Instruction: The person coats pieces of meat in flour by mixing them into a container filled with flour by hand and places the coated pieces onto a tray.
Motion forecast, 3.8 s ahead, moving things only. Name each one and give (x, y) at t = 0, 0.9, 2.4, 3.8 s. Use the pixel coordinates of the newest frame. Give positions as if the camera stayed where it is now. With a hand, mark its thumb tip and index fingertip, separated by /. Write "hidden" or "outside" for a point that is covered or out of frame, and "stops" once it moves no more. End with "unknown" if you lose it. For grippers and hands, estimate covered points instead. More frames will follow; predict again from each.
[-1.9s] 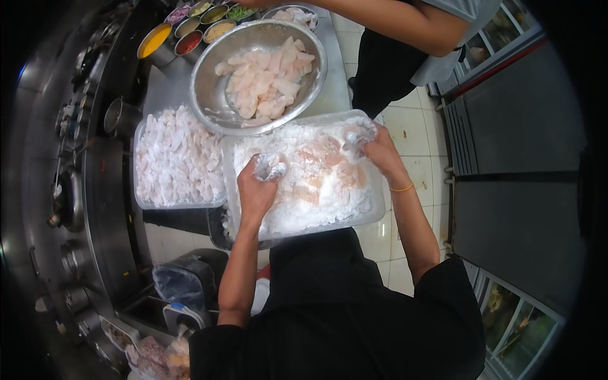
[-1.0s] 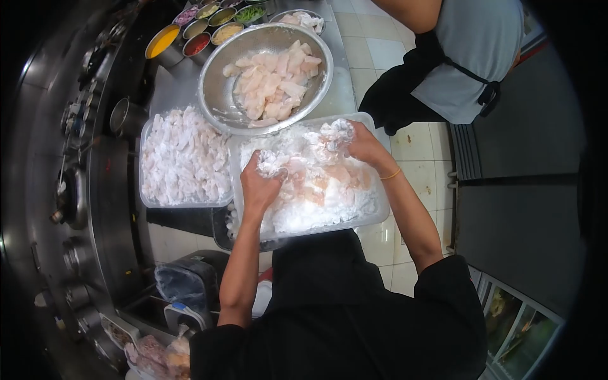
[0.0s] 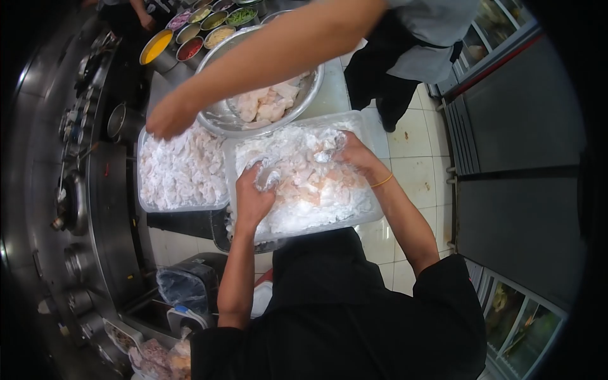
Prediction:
handful of flour-coated meat pieces: (304, 171) (306, 170) (296, 172) (290, 174)
left hand: (273, 183)/(263, 162) (291, 179)/(296, 160) (248, 204)/(241, 186) (262, 182)/(249, 165)
right hand: (326, 154)/(318, 134) (326, 164)/(313, 141) (301, 27)/(295, 24) (324, 163)/(319, 145)

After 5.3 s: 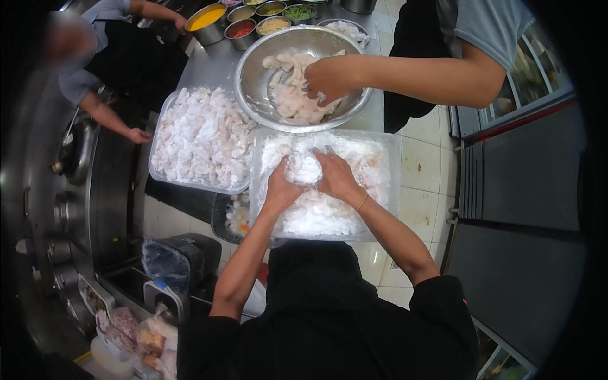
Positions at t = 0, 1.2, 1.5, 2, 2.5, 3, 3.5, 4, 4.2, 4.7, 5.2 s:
handful of flour-coated meat pieces: (304, 168) (300, 164) (303, 154) (188, 128) (173, 130) (187, 124) hidden hidden hidden hidden hidden
handful of flour-coated meat pieces: (372, 176) (372, 176) (372, 176) (372, 176) (372, 176) (372, 176) (350, 183) (303, 163) (306, 170) (332, 177) (317, 166)
left hand: (309, 186)/(293, 157) (300, 179)/(279, 147) (299, 173)/(286, 137) (186, 141)/(178, 121) (162, 148)/(154, 136) (165, 162)/(156, 151) (205, 167)/(193, 149) (304, 176)/(297, 155) (289, 175)/(282, 157) (319, 194)/(317, 158) (301, 170)/(288, 150)
right hand: (320, 182)/(314, 150) (308, 182)/(310, 145) (302, 171)/(306, 136) (198, 136)/(191, 108) (180, 121)/(175, 110) (213, 143)/(208, 128) (354, 208)/(369, 173) (306, 178)/(314, 150) (327, 173)/(328, 153) (352, 191)/(356, 159) (336, 174)/(343, 153)

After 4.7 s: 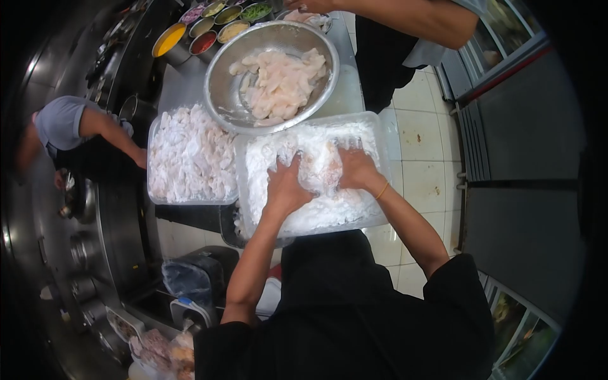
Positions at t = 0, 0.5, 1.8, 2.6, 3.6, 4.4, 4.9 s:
handful of flour-coated meat pieces: (319, 168) (301, 160) (298, 164) (257, 151) (191, 151) hidden hidden
left hand: (307, 189)/(297, 153) (283, 168)/(267, 151) (294, 185)/(276, 148) (249, 165)/(236, 141) (193, 179)/(174, 180) (267, 168)/(261, 146) (293, 182)/(284, 160)
right hand: (342, 178)/(339, 145) (320, 164)/(323, 141) (317, 184)/(312, 146) (251, 171)/(246, 132) (234, 158)/(222, 144) (292, 190)/(281, 177) (341, 170)/(342, 152)

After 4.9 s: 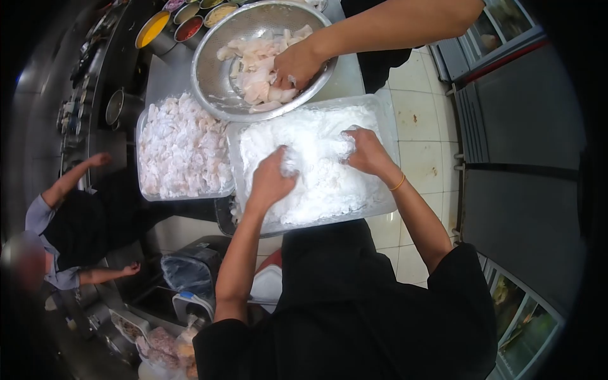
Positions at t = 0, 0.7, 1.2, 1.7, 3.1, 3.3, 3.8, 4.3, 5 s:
handful of pale raw meat slices: hidden hidden hidden hidden (258, 85) (258, 85) (264, 74) (262, 80) (270, 82)
left hand: (293, 172)/(283, 148) (307, 174)/(299, 153) (284, 157)/(282, 133) (282, 156)/(273, 134) (162, 143)/(156, 134) (195, 108)/(189, 99) (241, 50)/(236, 40) (253, 57)/(238, 41) (255, 76)/(242, 72)
right hand: (344, 156)/(343, 137) (343, 162)/(340, 138) (327, 177)/(324, 153) (302, 155)/(305, 136) (278, 109)/(275, 88) (285, 100)/(284, 87) (277, 101)/(287, 84) (278, 97)/(284, 80) (291, 88)/(296, 68)

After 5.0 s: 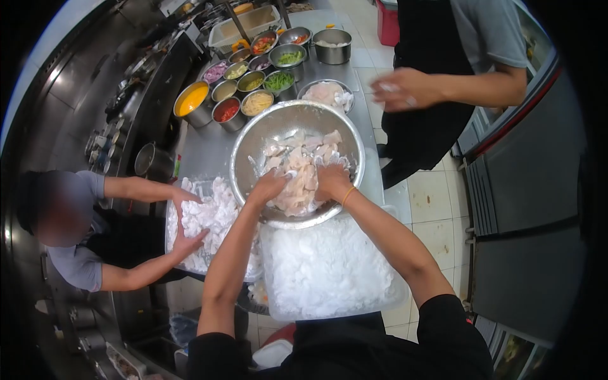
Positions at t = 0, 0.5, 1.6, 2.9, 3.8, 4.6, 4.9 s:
handful of pale raw meat slices: (301, 185) (301, 189) (332, 264) (327, 264) (344, 264) (330, 258) (330, 252)
left hand: (288, 178)/(275, 169) (288, 165)/(292, 168) (327, 279)/(318, 254) (322, 278)/(311, 253) (301, 304)/(306, 279) (307, 269)/(299, 250) (331, 274)/(308, 244)
right hand: (320, 196)/(325, 175) (296, 189)/(303, 166) (341, 279)/(345, 250) (337, 272)/(337, 244) (360, 300)/(371, 266) (350, 267)/(364, 240) (341, 264)/(357, 232)

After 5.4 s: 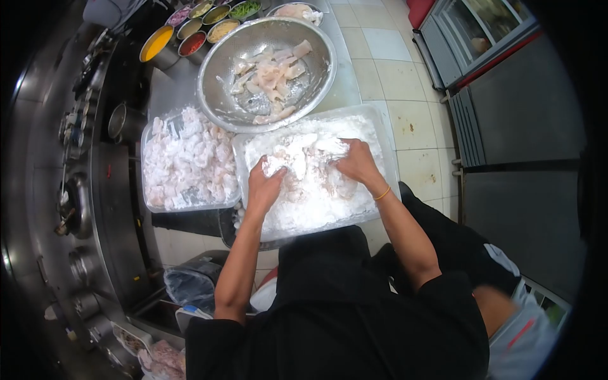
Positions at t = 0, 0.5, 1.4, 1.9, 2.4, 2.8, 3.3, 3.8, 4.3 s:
left hand: (282, 169)/(272, 159) (303, 182)/(279, 154) (303, 167)/(285, 145) (289, 184)/(271, 161) (275, 170)/(261, 155) (295, 181)/(272, 157) (284, 179)/(266, 160) (296, 171)/(278, 149) (304, 173)/(288, 152)
right hand: (332, 161)/(339, 145) (318, 178)/(316, 139) (327, 165)/(323, 133) (330, 174)/(322, 136) (344, 162)/(331, 139) (333, 169)/(328, 138) (332, 165)/(327, 141) (319, 169)/(317, 134) (306, 172)/(307, 143)

